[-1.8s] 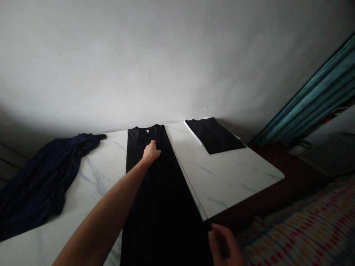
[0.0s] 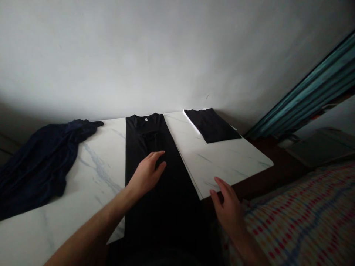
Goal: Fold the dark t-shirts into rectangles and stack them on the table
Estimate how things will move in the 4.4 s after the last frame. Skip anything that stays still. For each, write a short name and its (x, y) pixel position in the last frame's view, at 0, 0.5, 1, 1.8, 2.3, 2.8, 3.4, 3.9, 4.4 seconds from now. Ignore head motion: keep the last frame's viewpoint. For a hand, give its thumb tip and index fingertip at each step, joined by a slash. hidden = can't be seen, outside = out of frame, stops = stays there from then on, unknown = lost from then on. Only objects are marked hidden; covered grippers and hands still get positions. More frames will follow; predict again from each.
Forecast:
black t-shirt: (161, 181) (157, 178) (158, 178) (159, 178) (159, 180) (158, 180) (158, 176) (155, 164) (151, 150)
left hand: (165, 165)/(167, 156) (177, 232)/(170, 226) (181, 225)/(179, 222) (141, 234)/(140, 233) unknown
right hand: (210, 192)/(210, 182) (199, 206)/(195, 205) (200, 204)/(197, 211) (193, 210)/(191, 210) (200, 226)/(196, 213) (207, 218)/(193, 213) (197, 205)/(182, 204) unknown

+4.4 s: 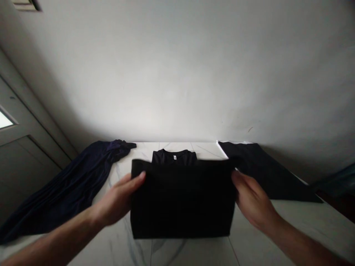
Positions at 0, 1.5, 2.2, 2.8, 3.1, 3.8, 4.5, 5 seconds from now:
black t-shirt: (182, 196) (177, 181) (176, 179) (176, 179) (176, 179) (176, 181) (174, 221) (173, 232)
left hand: (140, 179)/(148, 177) (160, 148)/(161, 145) (169, 157)/(165, 150) (165, 174)/(164, 165) (164, 182)/(164, 172) (147, 203)/(144, 210) (128, 260)/outside (143, 175)/(144, 178)

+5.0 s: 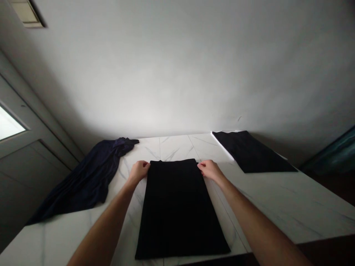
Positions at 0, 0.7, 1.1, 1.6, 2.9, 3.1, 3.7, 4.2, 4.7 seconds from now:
left hand: (149, 163)/(149, 167) (153, 162)/(148, 169) (152, 163)/(149, 170) (150, 162)/(150, 168) (164, 166)/(166, 159) (168, 170)/(171, 162) (172, 175)/(173, 165) stops
right hand: (198, 165)/(199, 171) (193, 159)/(197, 164) (191, 160)/(193, 163) (193, 160)/(193, 158) (192, 160)/(194, 159) (195, 161)/(198, 162) (195, 167)/(199, 168) (195, 166)/(198, 162) (197, 164)/(199, 161)

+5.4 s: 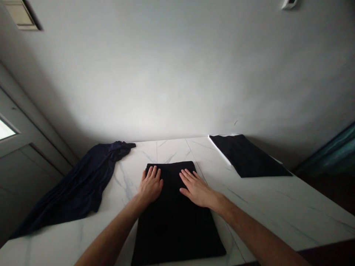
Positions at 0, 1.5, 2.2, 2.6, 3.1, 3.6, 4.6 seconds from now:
black t-shirt: (175, 208) (175, 208) (175, 208) (174, 210) (174, 216) (176, 218) (173, 212)
left hand: (163, 181)/(162, 170) (165, 199)/(165, 184) (128, 257)/(129, 253) (146, 253)/outside outside (155, 192)/(154, 178) (151, 174)/(149, 172)
right hand: (178, 190)/(177, 175) (180, 193)/(179, 178) (226, 241)/(223, 234) (216, 244)/(217, 248) (221, 255)/(222, 254) (190, 198)/(189, 183) unknown

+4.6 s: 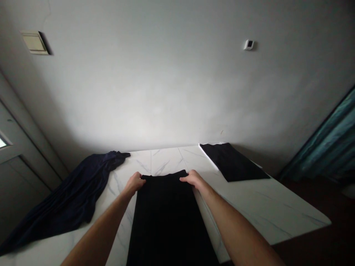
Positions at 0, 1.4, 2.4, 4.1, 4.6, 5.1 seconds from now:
black t-shirt: (168, 218) (247, 198) (234, 155) (218, 156) stops
left hand: (146, 181)/(144, 180) (205, 174)/(205, 170) (215, 154)/(211, 151) (231, 159)/(224, 154) (186, 191)/(183, 177) (86, 222)/(86, 216)

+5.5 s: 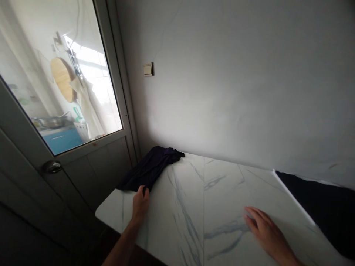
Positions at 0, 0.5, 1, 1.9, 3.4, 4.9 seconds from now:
navy t-shirt: (149, 168) (153, 167) (216, 235) (222, 210) (228, 221) (222, 210)
left hand: (146, 189)/(147, 188) (181, 155)/(180, 162) (222, 225)/(223, 214) (185, 171)/(183, 173) unknown
right hand: (247, 216)/(243, 211) (247, 215)/(243, 210) (246, 207)/(243, 199) (337, 212)/(325, 205) outside (239, 167)/(241, 169)

